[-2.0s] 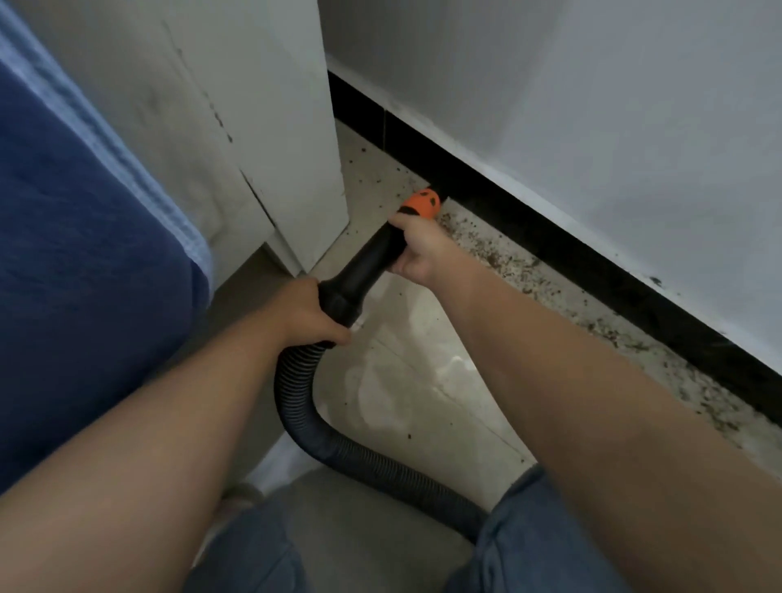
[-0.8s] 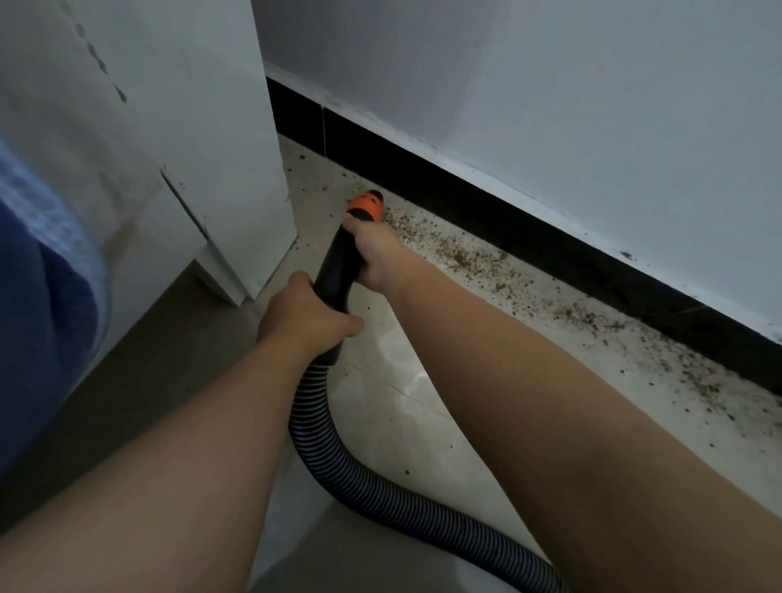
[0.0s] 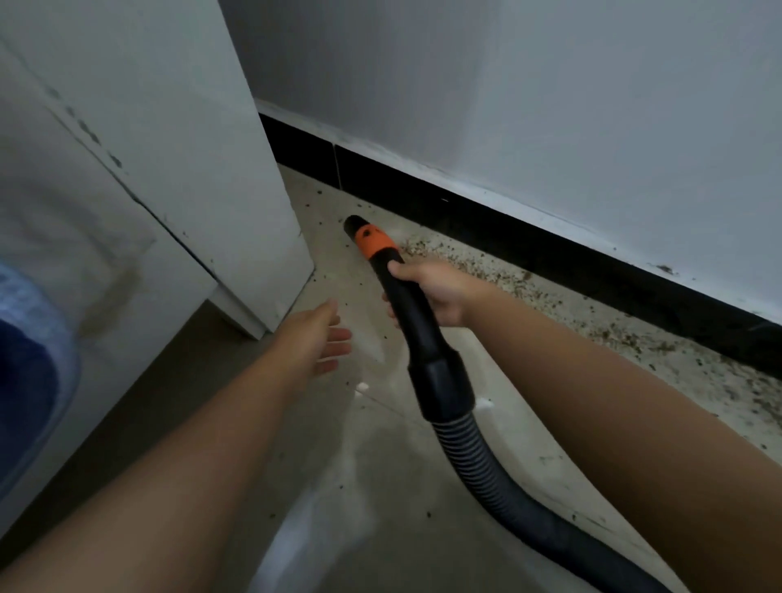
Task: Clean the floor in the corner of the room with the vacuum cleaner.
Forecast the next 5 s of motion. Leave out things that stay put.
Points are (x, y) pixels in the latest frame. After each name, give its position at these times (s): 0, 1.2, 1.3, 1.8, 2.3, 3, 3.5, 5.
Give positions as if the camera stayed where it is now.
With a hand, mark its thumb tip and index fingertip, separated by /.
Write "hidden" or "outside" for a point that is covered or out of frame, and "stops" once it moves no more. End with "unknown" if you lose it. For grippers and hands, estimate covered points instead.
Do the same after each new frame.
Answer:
black vacuum hose with orange-tipped nozzle: (437, 373) (471, 372) (481, 365) (431, 315) (403, 264) (452, 314) (461, 320) (491, 414)
left hand: (335, 298)/(347, 317) (367, 235)/(368, 265) (418, 259)/(408, 272) (404, 241)/(389, 255) (389, 216)/(360, 212) (437, 259)/(411, 253) (449, 266)/(431, 261) (521, 341)/(522, 319)
right hand: (384, 269)/(383, 284) (481, 417)/(447, 383) (487, 402)/(458, 372) (418, 342)/(418, 334) (389, 275)/(393, 275) (435, 337)/(440, 336) (436, 335)/(447, 338) (451, 425)/(480, 411)

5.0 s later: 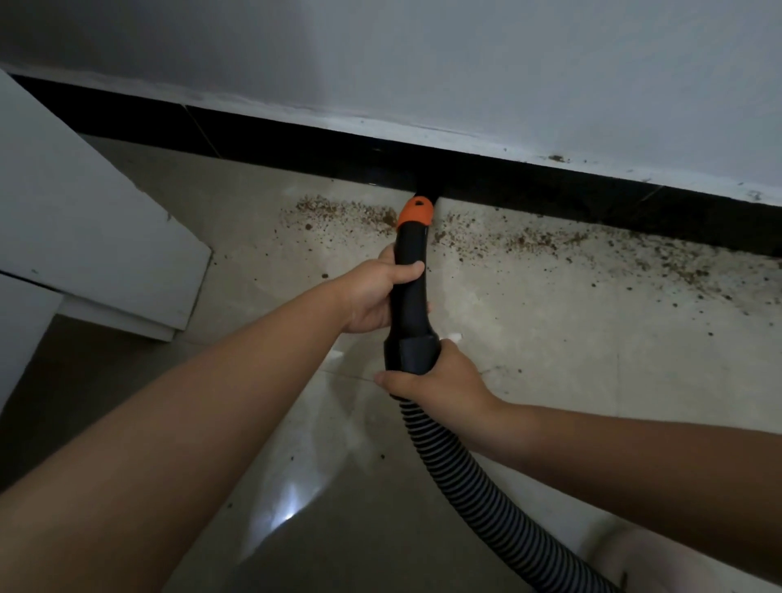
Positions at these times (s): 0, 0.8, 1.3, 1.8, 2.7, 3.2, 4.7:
black vacuum hose with orange-tipped nozzle: (412, 348) (399, 326) (381, 307) (447, 335) (598, 394) (635, 393) (413, 305)
left hand: (425, 268)/(426, 247) (385, 236)/(367, 234) (369, 220)/(358, 228) (451, 241)/(432, 242) (620, 291)/(586, 284) (672, 298)/(634, 287) (393, 223)/(368, 224)
right hand: (370, 370)/(404, 349) (373, 351)/(400, 321) (351, 328)/(381, 305) (407, 353)/(434, 340) (557, 401)/(587, 391) (590, 394)/(623, 386) (384, 327)/(398, 307)

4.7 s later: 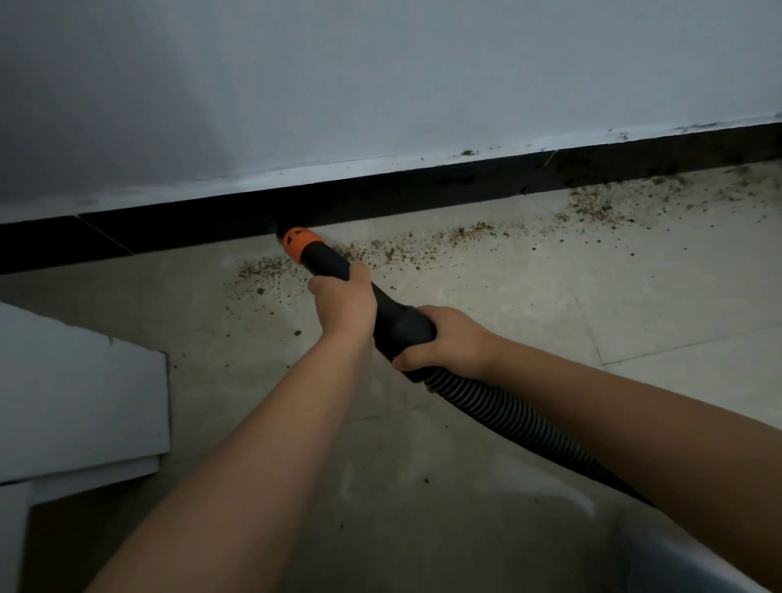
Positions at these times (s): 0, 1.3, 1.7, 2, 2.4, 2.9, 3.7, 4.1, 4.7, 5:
black vacuum hose with orange-tipped nozzle: (404, 330) (647, 324) (555, 338) (457, 341) (350, 354) (298, 380) (332, 394) (294, 409) (328, 488) (298, 455)
left hand: (355, 262)/(328, 270) (631, 247)/(586, 247) (532, 260)/(502, 264) (422, 269)/(395, 277) (297, 278)/(283, 287) (248, 306)/(247, 320) (272, 312)/(268, 324) (238, 338)/(240, 350) (249, 414)/(242, 423) (222, 387)/(213, 399)
right hand: (389, 362)/(394, 339) (624, 342)/(633, 320) (540, 359)/(548, 332) (442, 369)/(449, 340) (327, 391)/(340, 355) (275, 427)/(296, 391) (309, 441)/(328, 398) (272, 463)/(298, 431) (315, 557)/(335, 526) (280, 509)/(303, 484)

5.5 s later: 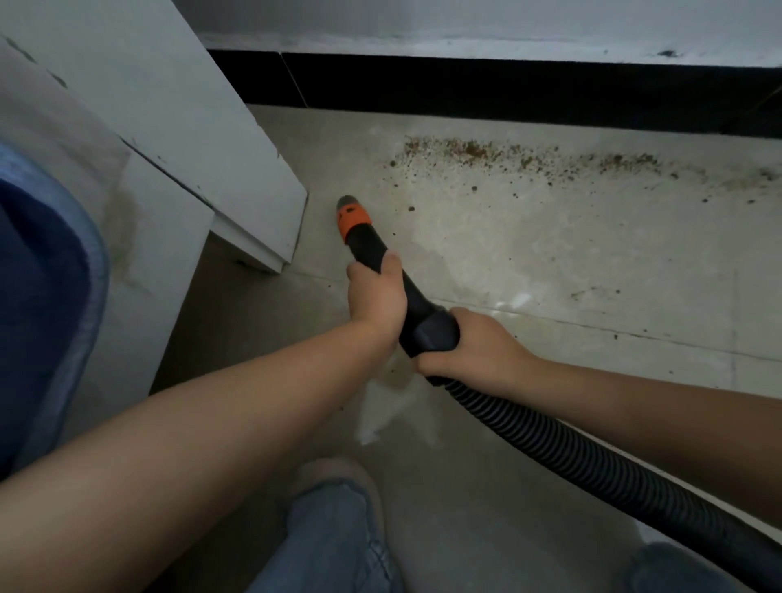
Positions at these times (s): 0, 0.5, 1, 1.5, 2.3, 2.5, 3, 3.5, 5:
black vacuum hose with orange-tipped nozzle: (430, 331) (411, 229) (403, 260) (419, 279) (475, 353) (470, 357) (449, 266) (436, 222) (460, 237)
left hand: (383, 248)/(369, 262) (394, 151)/(387, 171) (381, 182)/(381, 202) (394, 198)/(394, 219) (419, 265)/(414, 278) (417, 269)/(409, 281) (418, 188)/(409, 206) (416, 147)/(412, 170) (427, 161)/(413, 178)
right hand: (405, 362)/(423, 342) (386, 249)/(411, 236) (377, 281)/(409, 275) (392, 304)/(428, 291) (453, 395)/(479, 375) (447, 399)/(478, 379) (422, 290)/(449, 281) (412, 243)/(437, 235) (434, 257)/(456, 250)

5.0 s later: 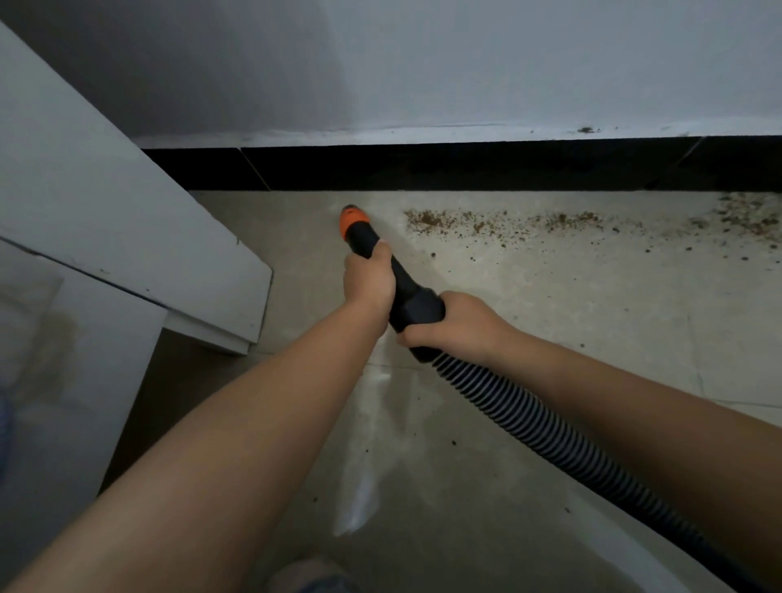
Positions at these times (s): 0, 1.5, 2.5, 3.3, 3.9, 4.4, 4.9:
black vacuum hose with orange-tipped nozzle: (418, 309) (462, 305) (455, 330) (502, 414) (490, 332) (528, 439) (496, 315)
left hand: (380, 239)/(370, 253) (437, 228)/(428, 243) (428, 247)/(422, 262) (452, 313)/(449, 324) (459, 248)/(451, 262) (477, 325)/(471, 339) (473, 236)/(463, 250)
right hand: (392, 335)/(413, 326) (436, 328)/(461, 317) (430, 355)/(461, 345) (470, 452)/(502, 423) (462, 360)/(488, 355) (494, 478)/(536, 452) (471, 339)/(494, 336)

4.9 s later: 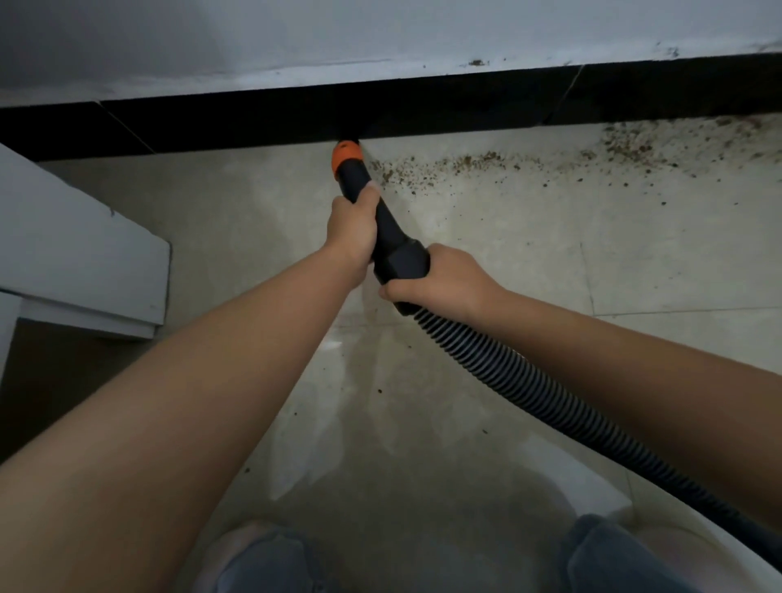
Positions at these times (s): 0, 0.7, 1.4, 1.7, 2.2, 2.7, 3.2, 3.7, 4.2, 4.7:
black vacuum hose with orange-tipped nozzle: (402, 262) (373, 311) (453, 277) (486, 271) (456, 278) (372, 288) (415, 265) (349, 248) (272, 236) (320, 264)
left hand: (372, 183)/(368, 200) (324, 233)/(321, 247) (415, 191)/(409, 211) (451, 185)/(442, 205) (412, 183)/(405, 199) (331, 210)/(332, 228) (371, 188)/(359, 205) (307, 177)/(300, 196) (211, 174)/(208, 193) (246, 221)/(226, 240)
right hand: (375, 287)/(399, 281) (348, 344)/(370, 321) (423, 299)/(450, 282) (455, 292)/(486, 280) (424, 305)/(453, 281) (341, 316)/(372, 296) (388, 293)/(402, 281) (321, 276)/(340, 268) (250, 263)/(262, 255) (295, 290)/(299, 285)

